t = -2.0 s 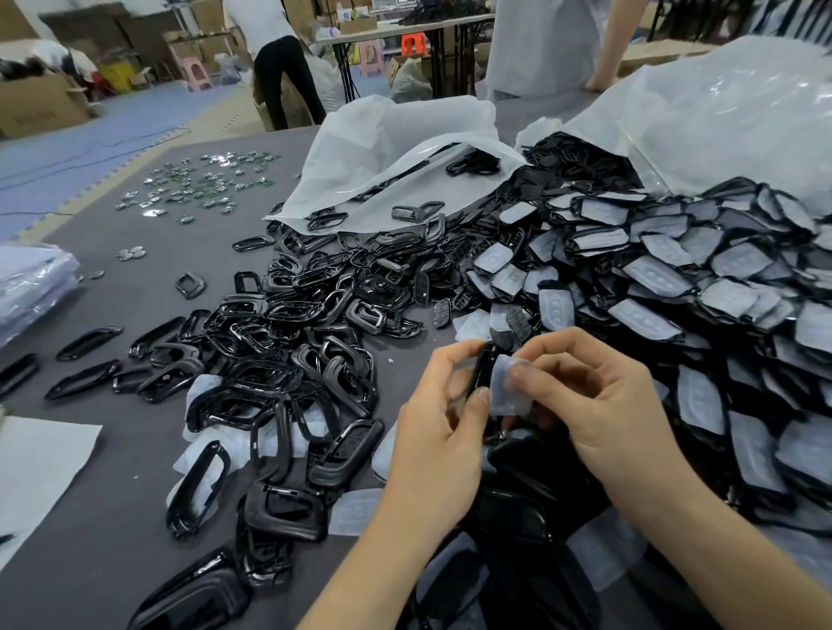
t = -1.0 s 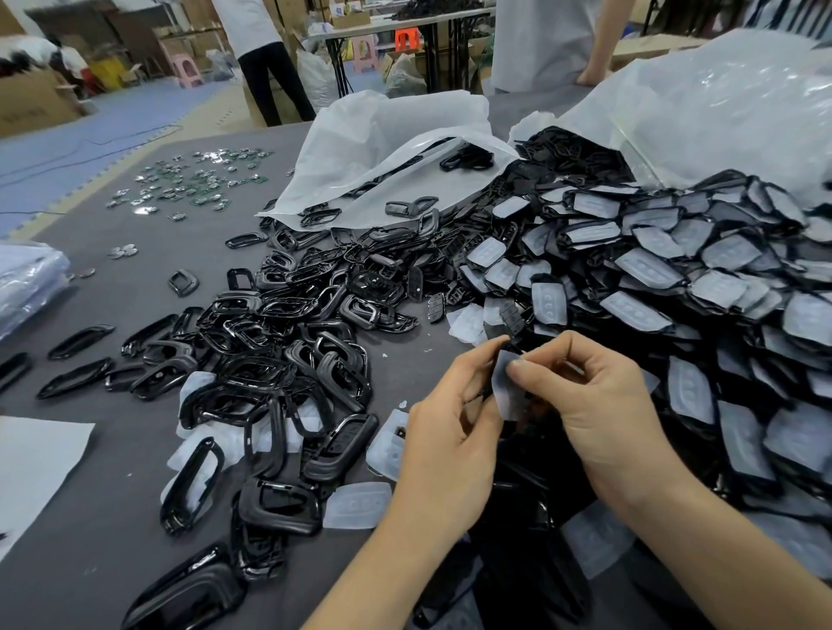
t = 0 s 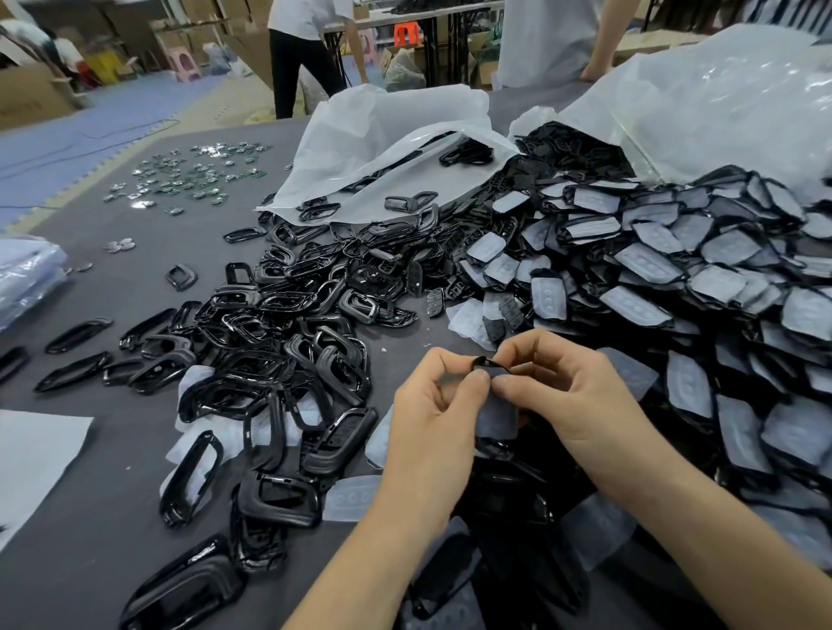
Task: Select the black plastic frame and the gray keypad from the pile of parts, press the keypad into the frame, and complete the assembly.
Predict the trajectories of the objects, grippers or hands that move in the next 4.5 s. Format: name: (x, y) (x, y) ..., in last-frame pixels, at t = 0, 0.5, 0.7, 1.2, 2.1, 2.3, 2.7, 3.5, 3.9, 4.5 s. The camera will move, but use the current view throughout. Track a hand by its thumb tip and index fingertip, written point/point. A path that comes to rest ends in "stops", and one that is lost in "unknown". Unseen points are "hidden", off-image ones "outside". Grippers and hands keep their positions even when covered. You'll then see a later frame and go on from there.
black plastic key fob frame: (486, 369) (484, 375) (482, 374) (477, 373) (480, 376) (489, 380) (503, 387) (504, 377) (508, 374) (495, 373)
translucent gray keypad: (497, 405) (493, 401) (490, 398) (484, 395) (485, 395) (495, 399) (507, 407) (501, 373) (512, 383) (494, 374)
left hand: (488, 371)/(498, 377) (480, 356)/(495, 363) (474, 355)/(486, 364) (459, 350)/(473, 365) (464, 348)/(476, 366) (479, 351)/(482, 375) (490, 357)/(491, 380) (486, 367)/(503, 346) (489, 366)/(493, 355) (474, 361)/(494, 353)
right hand: (487, 383)/(491, 373) (497, 380)/(491, 362) (498, 378)/(486, 362) (482, 387)/(477, 360) (484, 377)/(478, 362) (490, 369)/(488, 372) (511, 343)/(502, 376) (509, 361)/(508, 358) (507, 365)/(502, 367) (506, 363)/(513, 369)

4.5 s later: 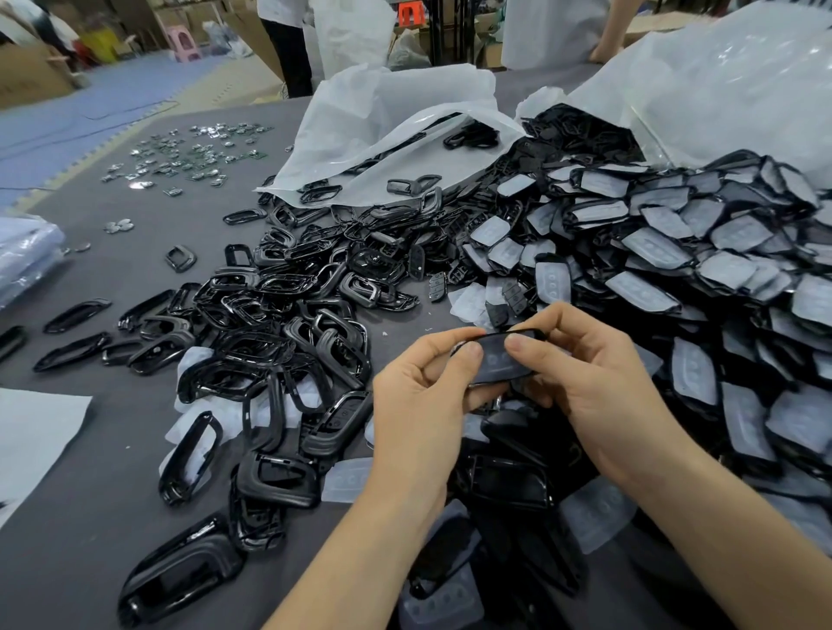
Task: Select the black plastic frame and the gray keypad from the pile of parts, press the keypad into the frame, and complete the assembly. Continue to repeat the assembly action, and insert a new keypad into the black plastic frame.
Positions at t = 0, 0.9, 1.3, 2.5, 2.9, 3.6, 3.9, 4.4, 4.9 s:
black plastic key fob frame: (498, 356) (501, 347) (501, 357) (603, 331) hidden hidden hidden hidden hidden
translucent gray keypad: (497, 357) (505, 346) (499, 357) (600, 330) hidden hidden hidden hidden hidden
black plastic key fob frame: hidden hidden hidden hidden (372, 341) (384, 344) (350, 334) (355, 321) (473, 349)
left hand: (476, 345)/(497, 336) (500, 340)/(498, 316) (482, 348)/(498, 342) (408, 347)/(387, 301) (402, 364)/(399, 330) (401, 332)/(407, 300) (353, 317)/(368, 300) (379, 309)/(372, 285) (491, 364)/(502, 314)
right hand: (509, 345)/(516, 352) (522, 337)/(523, 345) (506, 335)/(510, 349) (604, 307)/(615, 308) (588, 289)/(598, 293) (447, 359)/(455, 347) (451, 334)/(427, 312) (448, 275)/(430, 273) (527, 336)/(526, 332)

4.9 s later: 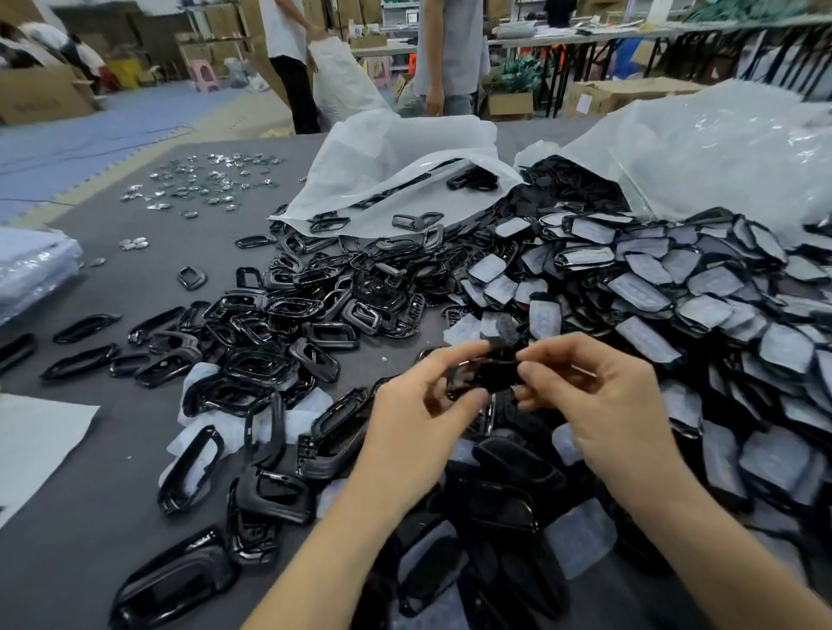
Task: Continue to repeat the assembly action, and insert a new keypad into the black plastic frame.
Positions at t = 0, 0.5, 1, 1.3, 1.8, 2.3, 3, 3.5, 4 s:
black plastic key fob frame: (468, 377) (490, 391) (483, 377) (492, 381) (511, 372) (489, 365) (474, 380) (498, 395) (505, 400)
black button insert: (498, 374) (512, 388) (536, 362) (525, 380) (534, 381) (549, 349) (511, 375) (508, 396) (508, 399)
left hand: (485, 392)/(496, 345) (501, 401)/(519, 355) (473, 380)/(483, 340) (494, 394)/(506, 372) (522, 404)/(526, 378) (495, 392)/(490, 377) (456, 358)/(462, 373) (491, 378)/(503, 384) (489, 377)/(504, 387)
right hand: (518, 367)/(518, 363) (520, 381)/(523, 374) (547, 358)/(552, 351) (540, 379)/(544, 380) (547, 368)/(547, 375) (552, 354)/(566, 350) (522, 376)/(520, 367) (507, 387)/(514, 386) (507, 388)/(532, 382)

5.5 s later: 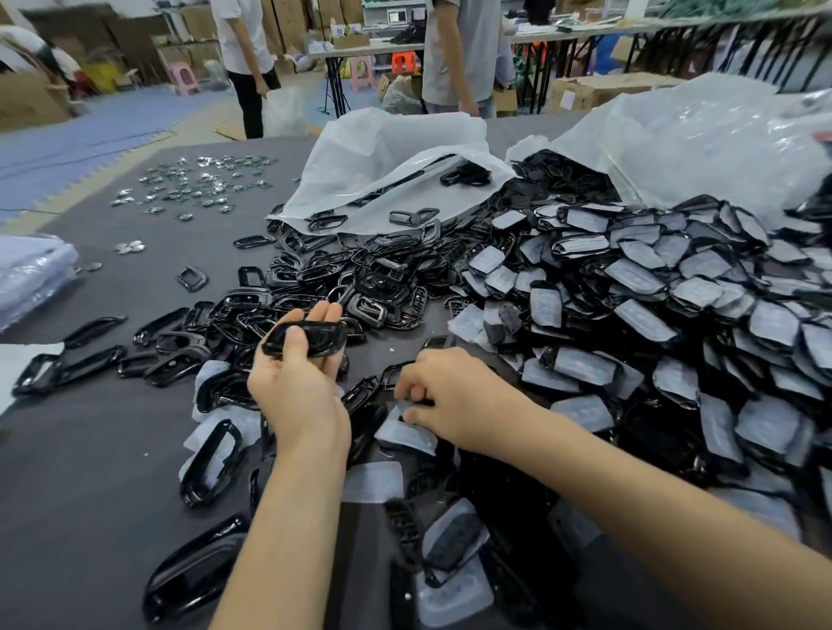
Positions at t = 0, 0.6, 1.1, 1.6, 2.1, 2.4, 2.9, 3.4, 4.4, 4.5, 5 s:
black plastic key fob frame: (306, 339) (363, 342) (431, 356) (468, 360) (493, 360) (500, 376) (506, 394) (503, 392) (496, 378) stops
black button insert: (312, 339) (369, 343) (432, 354) (469, 359) hidden hidden hidden hidden hidden hidden hidden
translucent gray keypad: (407, 430) (413, 413) (503, 370) (490, 391) (503, 386) (508, 380) (512, 394) (507, 390) (502, 376) stops
left hand: (292, 331)/(300, 313) (352, 327)/(365, 313) (429, 339)/(424, 316) (460, 363)/(461, 310) (499, 371)/(498, 314) (492, 387)/(504, 324) (492, 389)/(533, 332) (494, 376)/(529, 338) (478, 365)/(501, 315) (478, 366)/(495, 316) (475, 380)/(497, 319)
right hand: (400, 406)/(392, 391) (430, 407)/(430, 404) (517, 371)/(517, 358) (494, 379)/(492, 367) (502, 370)/(508, 362) (504, 369)/(523, 361) (508, 387)/(523, 371) (516, 374)/(510, 371) (510, 350)/(513, 361) (510, 352)/(515, 360) (513, 354)/(519, 365)

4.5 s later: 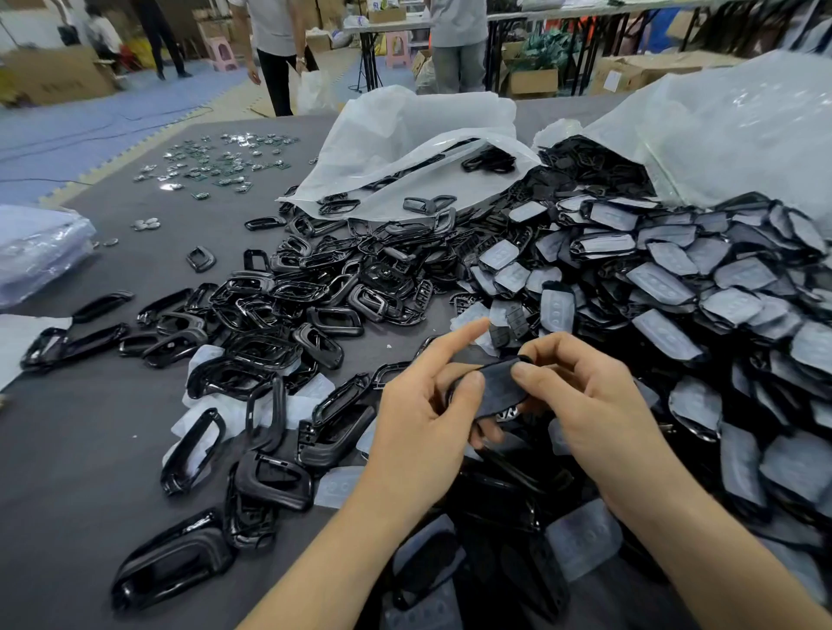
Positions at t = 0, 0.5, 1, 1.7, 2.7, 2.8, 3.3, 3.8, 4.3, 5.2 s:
black plastic key fob frame: (490, 390) (491, 389) (491, 401) (491, 406) (510, 377) (516, 382) (508, 369) (507, 366) (503, 369) (516, 366)
translucent gray keypad: (495, 388) (493, 390) (495, 402) (497, 407) (506, 379) (521, 382) hidden hidden hidden (521, 364)
left hand: (471, 374)/(493, 321) (465, 390)/(495, 325) (475, 378)/(507, 348) (489, 381)/(489, 398) (522, 393)/(522, 336) (506, 395)/(522, 358) (487, 364)/(518, 365) (476, 352)/(513, 353) (475, 355)/(510, 360) (465, 368)/(505, 360)
right hand: (507, 361)/(511, 371) (509, 365)/(515, 377) (503, 379)/(504, 386) (497, 383)/(500, 384) (524, 356)/(523, 356) (527, 358)/(531, 356) (539, 353)/(524, 361) (538, 352)/(519, 357) (527, 353)/(508, 355) (538, 352)/(544, 323)

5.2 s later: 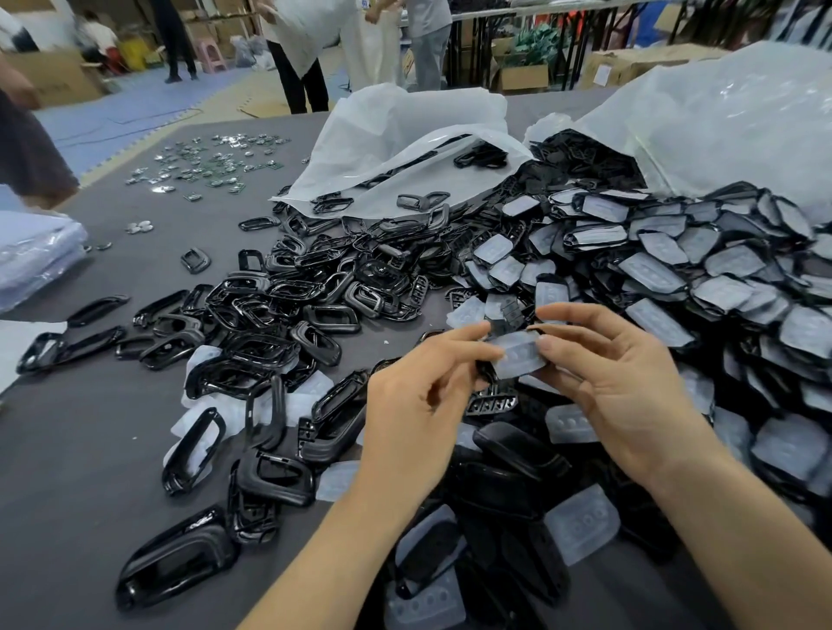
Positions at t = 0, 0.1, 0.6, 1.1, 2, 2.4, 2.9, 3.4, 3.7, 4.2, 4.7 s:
black plastic key fob frame: (512, 357) (513, 361) (504, 373) (503, 377) (505, 375) (496, 372) (521, 364) (742, 234) hidden hidden hidden
translucent gray keypad: (517, 355) (517, 359) (506, 374) (504, 378) (508, 376) (499, 374) (520, 364) (743, 232) hidden hidden hidden
black plastic key fob frame: (430, 342) (430, 342) (430, 342) (430, 342) (430, 342) (430, 342) (429, 348) (428, 353) (414, 352) (356, 335) (334, 318)
left hand: (462, 360)/(501, 352) (461, 356)/(501, 343) (491, 382)/(510, 346) (487, 380)/(513, 344) (493, 381)/(515, 348) (467, 371)/(497, 343) (535, 402)/(520, 307) (418, 385)/(424, 349) (427, 359)/(416, 340) (338, 311)/(360, 326) (336, 328)/(351, 305)
right hand: (534, 343)/(539, 314) (535, 344)/(540, 315) (522, 353)/(522, 330) (513, 363)/(514, 346) (531, 357)/(520, 347) (529, 351)/(518, 344) (542, 346)/(542, 336) (784, 214)/(790, 208) (789, 250)/(789, 244) (438, 308)/(443, 312) (389, 274)/(396, 260)

